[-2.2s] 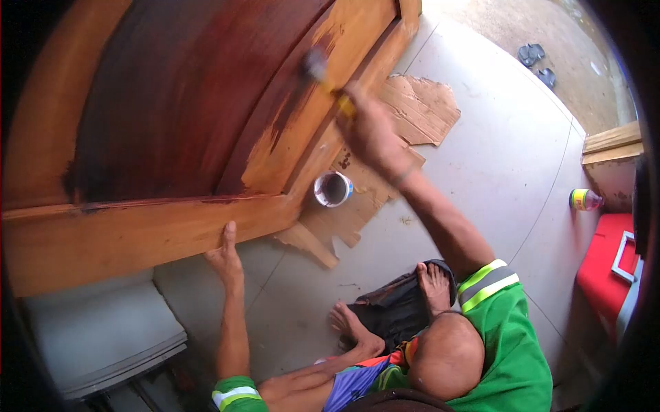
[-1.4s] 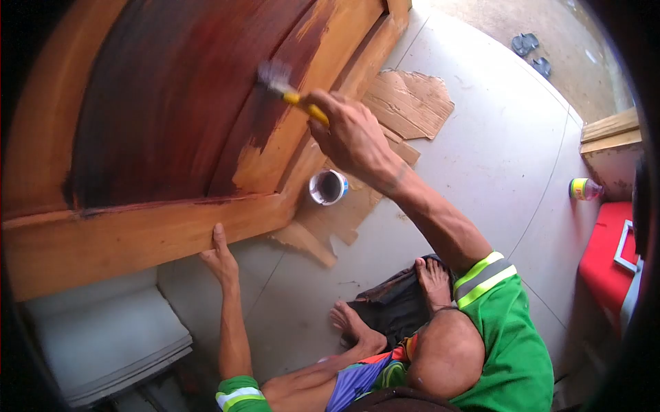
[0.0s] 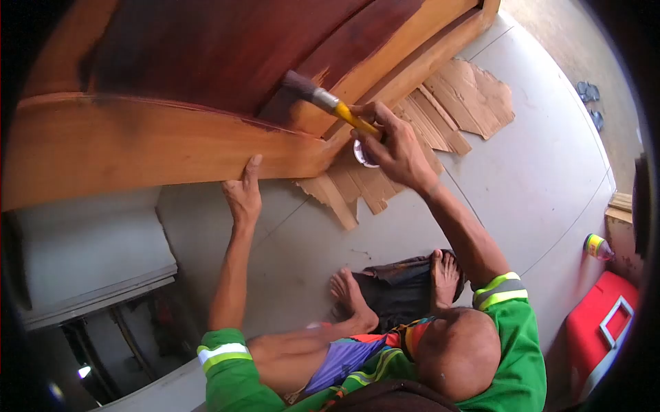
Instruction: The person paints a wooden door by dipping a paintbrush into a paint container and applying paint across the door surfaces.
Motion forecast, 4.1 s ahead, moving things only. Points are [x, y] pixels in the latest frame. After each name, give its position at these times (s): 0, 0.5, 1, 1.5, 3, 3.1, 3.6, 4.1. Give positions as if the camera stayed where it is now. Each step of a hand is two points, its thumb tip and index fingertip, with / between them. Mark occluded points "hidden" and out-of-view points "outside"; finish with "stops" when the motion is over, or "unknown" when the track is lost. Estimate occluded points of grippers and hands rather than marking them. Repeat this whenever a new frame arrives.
yellow-handled paintbrush: [340, 109] [353, 132] [350, 144] [332, 128] [353, 132] [334, 155] [388, 95] [435, 49]
right hand: [359, 134]/[356, 116] [368, 155]/[366, 136] [373, 158]/[363, 144] [362, 138]/[359, 133] [360, 152]/[363, 133] [347, 179]/[344, 162] [392, 124]/[393, 105] [442, 72]/[442, 56]

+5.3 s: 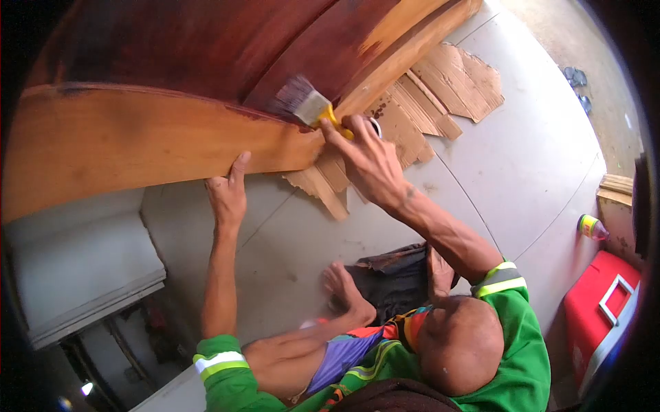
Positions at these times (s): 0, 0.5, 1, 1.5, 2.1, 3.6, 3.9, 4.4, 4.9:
yellow-handled paintbrush: [326, 115] [347, 74] [331, 112] [392, 37] [430, 27] [410, 30] outside outside outside
right hand: [347, 159]/[328, 130] [375, 109]/[360, 82] [366, 123]/[350, 106] [414, 54]/[406, 34] [440, 46]/[437, 30] [434, 62]/[427, 35] outside outside outside

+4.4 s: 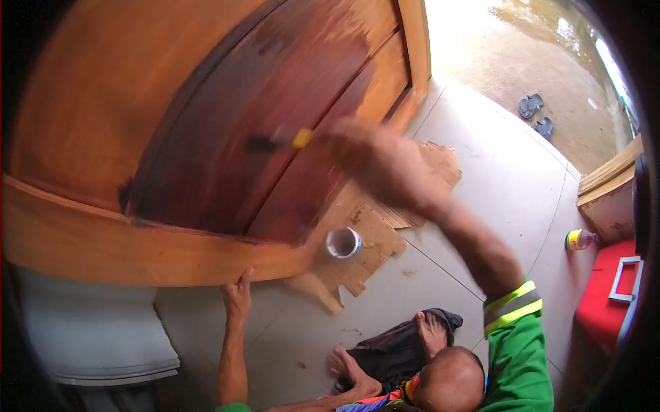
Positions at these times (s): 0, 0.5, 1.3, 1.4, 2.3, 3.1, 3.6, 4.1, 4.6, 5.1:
yellow-handled paintbrush: [302, 139] [325, 126] [392, 24] [334, 63] [416, 38] [374, 79] [333, 100] [379, 190] [334, 224] [334, 236]
left hand: [249, 268]/[248, 270] [251, 268]/[246, 268] [249, 268]/[244, 269] [251, 268]/[245, 268] [248, 269]/[246, 274] [249, 268]/[244, 268] [251, 271]/[249, 272] [247, 269]/[245, 268] [241, 259]/[241, 259] [336, 280]/[315, 257]
right hand: [339, 153]/[323, 135] [358, 144]/[347, 125] [402, 32]/[396, 21] [353, 85]/[345, 68] [417, 47]/[416, 36] [384, 97]/[380, 84] [355, 134]/[348, 108] [404, 205]/[384, 194] [337, 229]/[338, 223] [327, 239]/[331, 236]

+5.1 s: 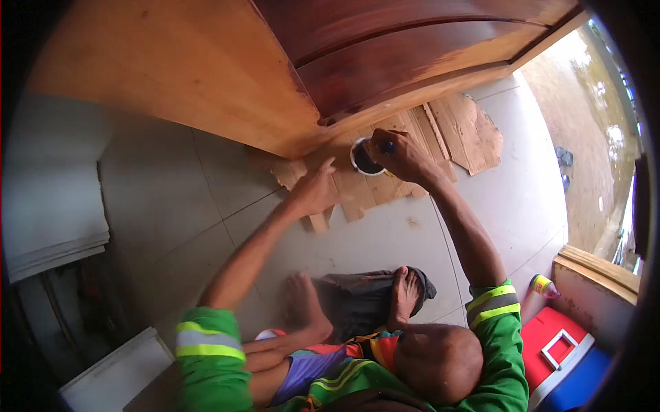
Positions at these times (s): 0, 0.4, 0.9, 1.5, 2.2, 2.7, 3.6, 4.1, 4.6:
yellow-handled paintbrush: [382, 147] [381, 151] [373, 171] [371, 175] [386, 179] [398, 162] [443, 104] [380, 135] [377, 138]
small open paint can: [367, 157] [366, 155] [351, 175] [354, 179] stops
left hand: [348, 199]/[330, 159] [380, 172]/[354, 146] [372, 189]/[349, 161] [303, 174]/[253, 161] [294, 123]/[243, 113] [297, 127]/[252, 115] [288, 130]/[240, 116] stops
right hand: [373, 147]/[376, 145] [371, 149]/[373, 148] [374, 177]/[374, 171] [384, 186]/[374, 183] [404, 185]/[397, 180] [408, 181]/[409, 169] [452, 118]/[451, 110] [380, 165]/[385, 144] [377, 162]/[382, 151]

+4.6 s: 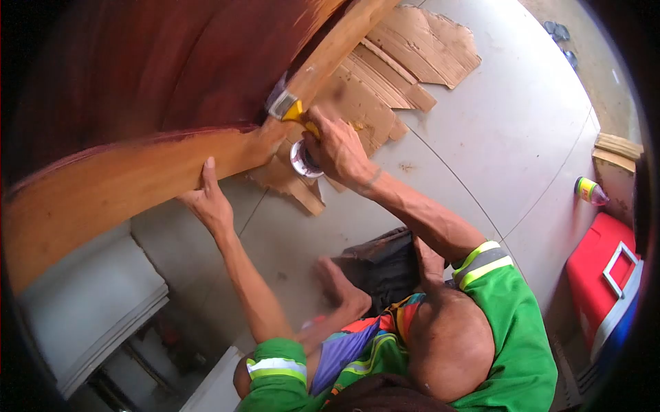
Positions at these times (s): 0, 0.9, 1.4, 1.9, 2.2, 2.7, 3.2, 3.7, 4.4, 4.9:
yellow-handled paintbrush: [295, 112] [291, 117] [282, 111] [282, 134] [292, 132] [336, 80] [373, 42] [313, 113] [352, 18] [336, 46]
right hand: [309, 135]/[308, 122] [317, 116]/[304, 107] [307, 111]/[292, 102] [297, 158]/[294, 141] [312, 136]/[310, 135] [358, 93]/[347, 82] [388, 55]/[380, 45] [331, 127]/[324, 110] [372, 32]/[361, 19] [352, 64]/[348, 49]

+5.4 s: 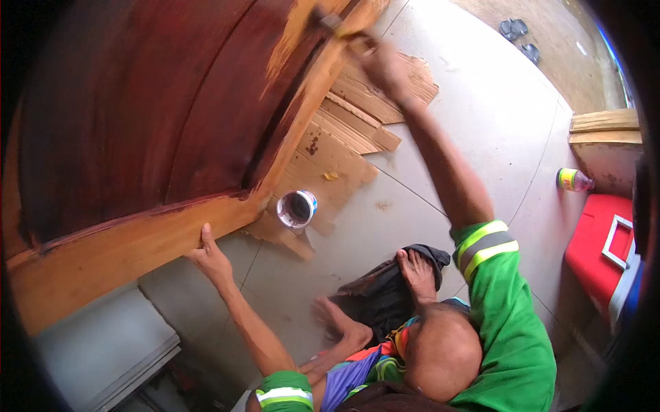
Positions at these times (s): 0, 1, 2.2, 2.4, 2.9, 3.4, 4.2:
yellow-handled paintbrush: [341, 32] [300, 53] [279, 160] [352, 53] [311, 110] [286, 154] [338, 66]
right hand: [344, 45]/[345, 31] [317, 60]/[308, 47] [299, 165]/[291, 153] [355, 66]/[355, 54] [325, 119]/[319, 106] [301, 159]/[294, 149] [350, 69]/[346, 65]

